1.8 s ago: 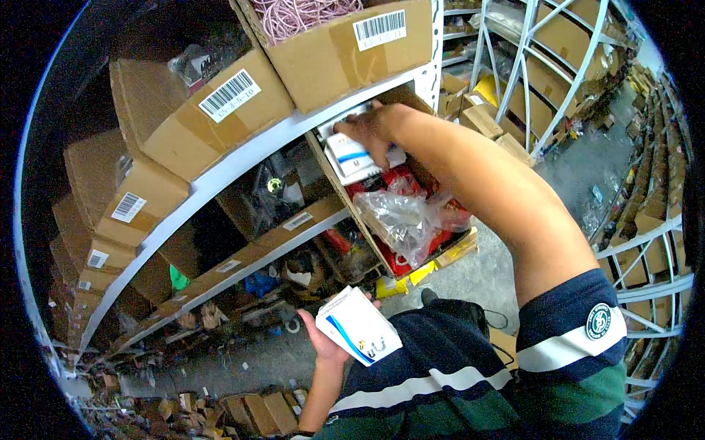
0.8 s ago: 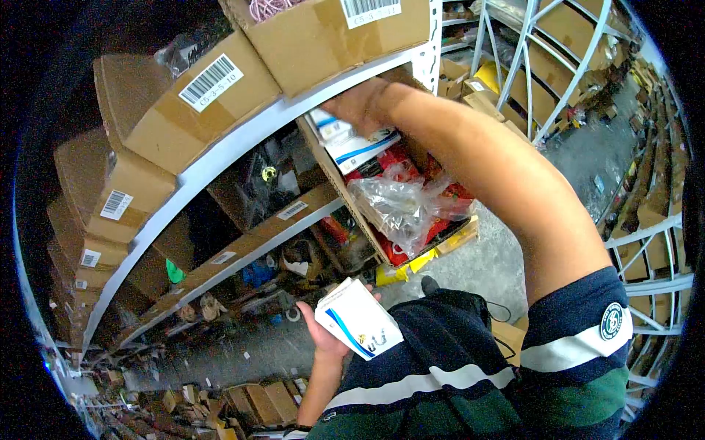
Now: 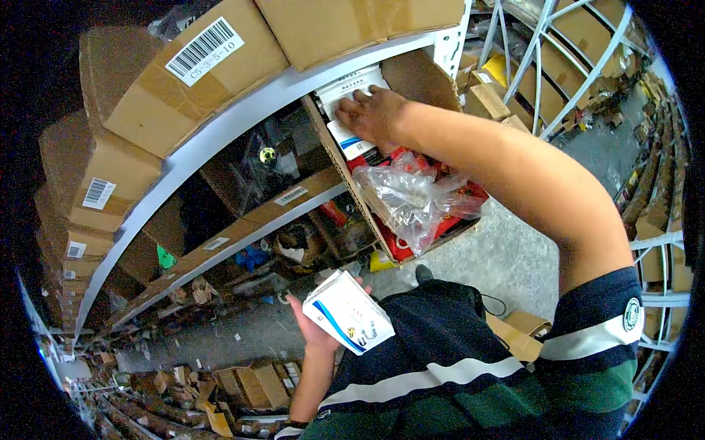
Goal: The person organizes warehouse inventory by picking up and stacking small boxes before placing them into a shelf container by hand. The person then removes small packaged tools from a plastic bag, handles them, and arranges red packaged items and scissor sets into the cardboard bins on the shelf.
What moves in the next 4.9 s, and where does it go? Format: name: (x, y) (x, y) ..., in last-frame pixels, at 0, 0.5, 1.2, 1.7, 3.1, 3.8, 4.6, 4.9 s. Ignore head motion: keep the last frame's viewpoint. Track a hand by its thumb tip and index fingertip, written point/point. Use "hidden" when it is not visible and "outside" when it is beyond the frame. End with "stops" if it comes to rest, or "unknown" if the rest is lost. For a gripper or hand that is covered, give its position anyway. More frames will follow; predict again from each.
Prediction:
white box with blue stripe: (357, 134) (351, 128) (344, 131) (350, 112) (350, 112) hidden hidden hidden
white box with blue stripe: (350, 312) (351, 313) (352, 315) (350, 316) (357, 324) (386, 128) (335, 93) (343, 107)
right hand: (381, 142)/(344, 115) (382, 140)/(338, 104) (372, 136)/(369, 132) (372, 342)/(365, 294) (383, 330)/(370, 313) (399, 138)/(388, 141) (344, 107)/(354, 106) (355, 335)/(357, 320)

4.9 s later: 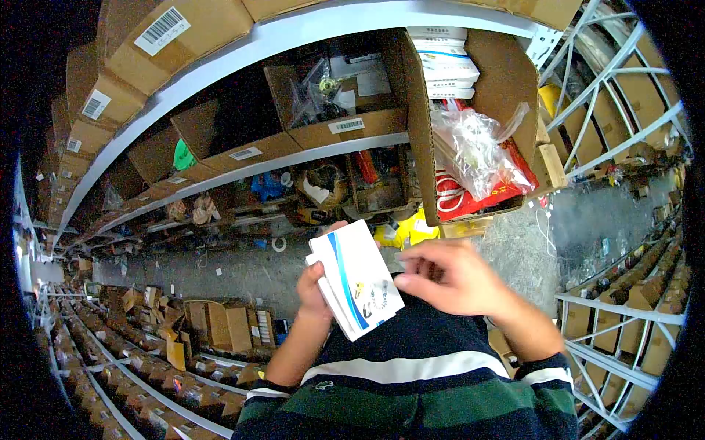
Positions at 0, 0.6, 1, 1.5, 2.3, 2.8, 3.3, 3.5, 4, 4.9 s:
white box with blue stripe: (357, 275) (422, 259) (423, 267) (417, 219) (449, 57) (439, 58) (446, 55) (446, 55) (446, 55) hidden
white box with blue stripe: hidden (349, 284) (366, 312) (379, 300) (359, 300) (367, 289) (363, 256) (371, 228) (420, 201) (494, 73)
left hand: (319, 263)/(347, 223) (318, 249)/(348, 218) (377, 278)/(381, 237) (363, 257)/(365, 222) (317, 281)/(347, 234) (320, 265)/(355, 220) (285, 217)/(331, 180) (271, 198)/(329, 167) (416, 235)/(389, 179) (485, 94)/(498, 50)
right hand: (402, 278)/(403, 265) (439, 241)/(412, 230) (430, 253)/(430, 223) (438, 242)/(432, 229) (454, 42)/(450, 56) (443, 53)/(442, 74) (487, 151)/(475, 162) (458, 231)/(431, 223) (448, 251)/(469, 224) (552, 238)/(559, 218)

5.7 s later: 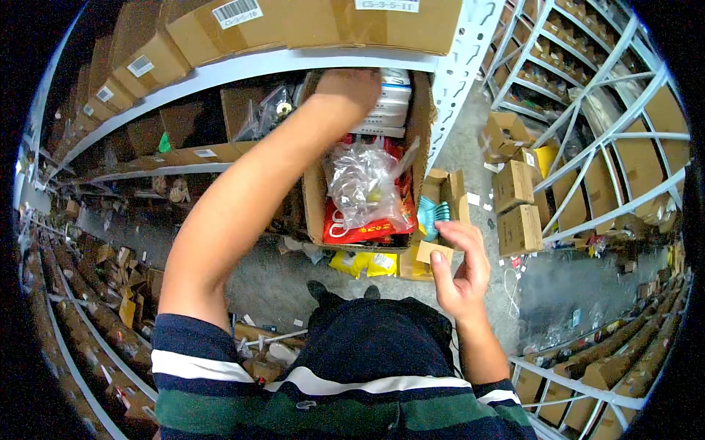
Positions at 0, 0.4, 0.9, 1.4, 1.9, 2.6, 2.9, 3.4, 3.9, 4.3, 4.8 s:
white box with blue stripe: (388, 85) (370, 79) stops
clear plastic bag: (365, 183) (366, 193) (328, 207) (360, 247) (311, 212) (289, 235) (250, 284) (204, 273) (182, 249) (194, 263) (223, 251)
brown and white tool pack: hidden hidden (352, 221) (376, 259) (328, 223) (300, 250) hidden hidden hidden hidden hidden
white paper strip: hidden hidden (415, 196) (417, 212) (401, 201) (357, 201) (280, 226) (239, 239) (195, 200) (206, 216) (223, 238)
left hand: (379, 90)/(377, 73) (345, 185)/(367, 161) (292, 183)/(311, 164) (325, 242)/(336, 211) (296, 214)/(290, 186) (276, 257)/(268, 227) (245, 307)/(238, 280) (200, 301)/(190, 277) (157, 254)/(154, 254) (173, 258)/(169, 255) (192, 250)/(191, 250)
right hand: (436, 253)/(445, 234) (441, 267)/(448, 252) (419, 291)/(438, 235) (411, 277)/(417, 249) (411, 283)/(414, 258) (393, 291)/(389, 276) (319, 323)/(316, 291) (219, 283)/(205, 275) (212, 244)/(204, 236) (210, 274)/(203, 253) (240, 255)/(241, 252)

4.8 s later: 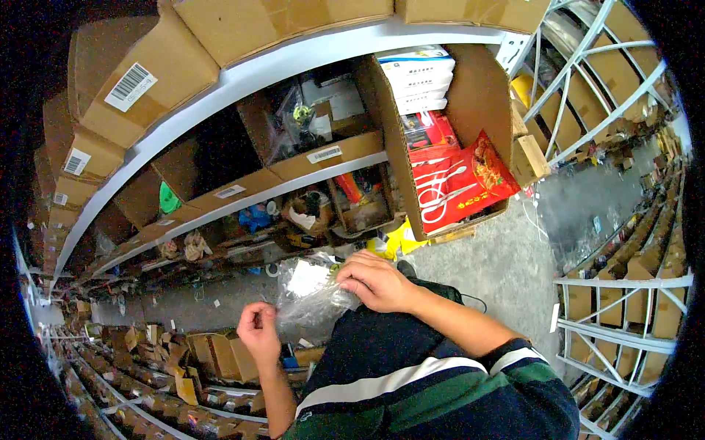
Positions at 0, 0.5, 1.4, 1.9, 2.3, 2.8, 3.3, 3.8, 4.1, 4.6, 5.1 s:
clear plastic bag: (312, 291) (313, 295) (299, 305) (313, 304) (216, 290) (262, 333) (298, 330) (288, 324) (296, 314) (289, 319) (282, 329)
brown and white tool pack: hidden hidden hidden (308, 300) (313, 282) (291, 274) (291, 276) (286, 269) (277, 250) (279, 95) (278, 119)
white paper strip: (308, 277) (307, 254) (289, 251) (277, 270) hidden hidden hidden hidden hidden hidden hidden
left hand: (271, 306)/(269, 307) (245, 317)/(246, 317) (297, 351)/(291, 342) (260, 320)/(253, 312) (192, 331)/(191, 318) (269, 318)/(240, 290) (297, 306)/(295, 295) (271, 295)/(269, 286) (274, 287)/(273, 281) (252, 298)/(265, 295) (244, 316)/(252, 313)
right hand: (344, 286)/(343, 282) (363, 284)/(359, 282) (304, 303)/(296, 289) (314, 302)/(312, 290) (321, 299)/(310, 287) (302, 295)/(295, 278) (299, 247)/(298, 236) (292, 267)/(289, 254) (299, 258)/(298, 246) (297, 90)/(299, 83) (290, 53)/(288, 50)

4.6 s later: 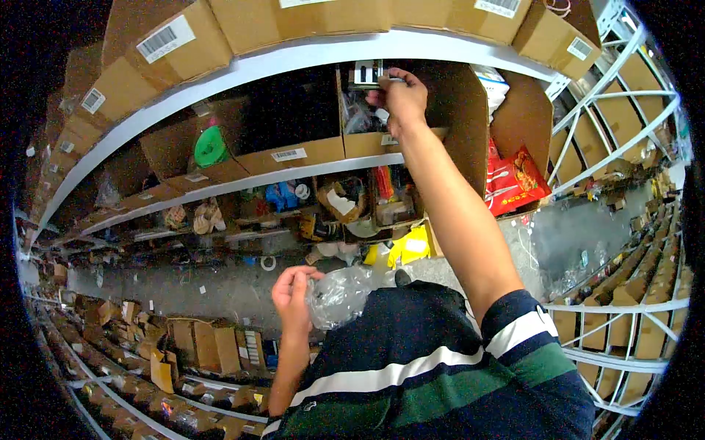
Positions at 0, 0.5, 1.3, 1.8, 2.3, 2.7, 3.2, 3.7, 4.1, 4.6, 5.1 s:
clear plastic bag: (338, 296) (320, 310) (331, 286) (364, 283) (379, 289) (397, 289) (368, 280) (323, 343) (370, 315) (242, 291) (288, 295)
brown and white tool pack: (367, 75) (372, 93) (384, 137) (421, 214) (404, 221) (407, 222) (418, 211) (391, 235) (357, 252) (407, 222) (393, 166)
brown and white tool pack: hidden hidden (349, 138) (348, 219) (360, 228) (370, 229) (395, 218) (369, 244) (334, 266) (385, 235) (365, 172)
white paper strip: hidden hidden hidden hidden hidden hidden hidden (342, 298) (345, 203) (274, 280) hidden
left hand: (300, 269)/(312, 268) (278, 292)/(286, 290) (306, 263)/(307, 250) (348, 253)/(345, 246) (366, 261)/(360, 254) (385, 264)/(376, 255) (283, 243)/(308, 247) (198, 295)/(234, 309) (365, 345)/(336, 277) (244, 292)/(233, 282) (294, 290)/(282, 286)
right hand: (387, 75)/(387, 70) (372, 42)/(369, 40) (393, 169)/(391, 156) (437, 231)/(432, 221) (425, 237)/(418, 224) (428, 238)/(423, 224) (438, 227)/(437, 207) (410, 245)/(401, 231) (378, 258)/(364, 247) (421, 232)/(407, 217) (415, 183)/(417, 162)

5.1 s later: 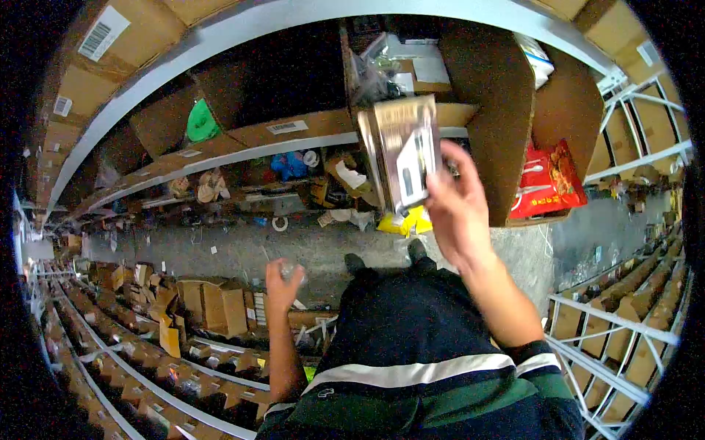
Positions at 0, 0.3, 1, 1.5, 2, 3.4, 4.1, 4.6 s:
brown and white tool pack: (408, 152) (407, 35) hidden hidden hidden hidden hidden hidden
brown and white tool pack: (372, 157) (388, 41) hidden hidden hidden hidden hidden hidden
red scissors pouch: (548, 181) (548, 181) (548, 181) (548, 181) (548, 181) (553, 196) (558, 187) (558, 190)
left hand: (296, 268)/(284, 261) (302, 268)/(281, 250) (312, 299)/(298, 285) (320, 290)/(309, 274) (507, 270)/(526, 260) (542, 225)/(525, 203) (573, 236)/(556, 196) (568, 229)/(559, 203)
right hand: (433, 178)/(438, 148) (423, 41)/(432, 36) outside (377, 5)/(378, 4) (563, 262)/(567, 248) (589, 213)/(584, 199) (570, 239)/(565, 196) (565, 249)/(557, 207)

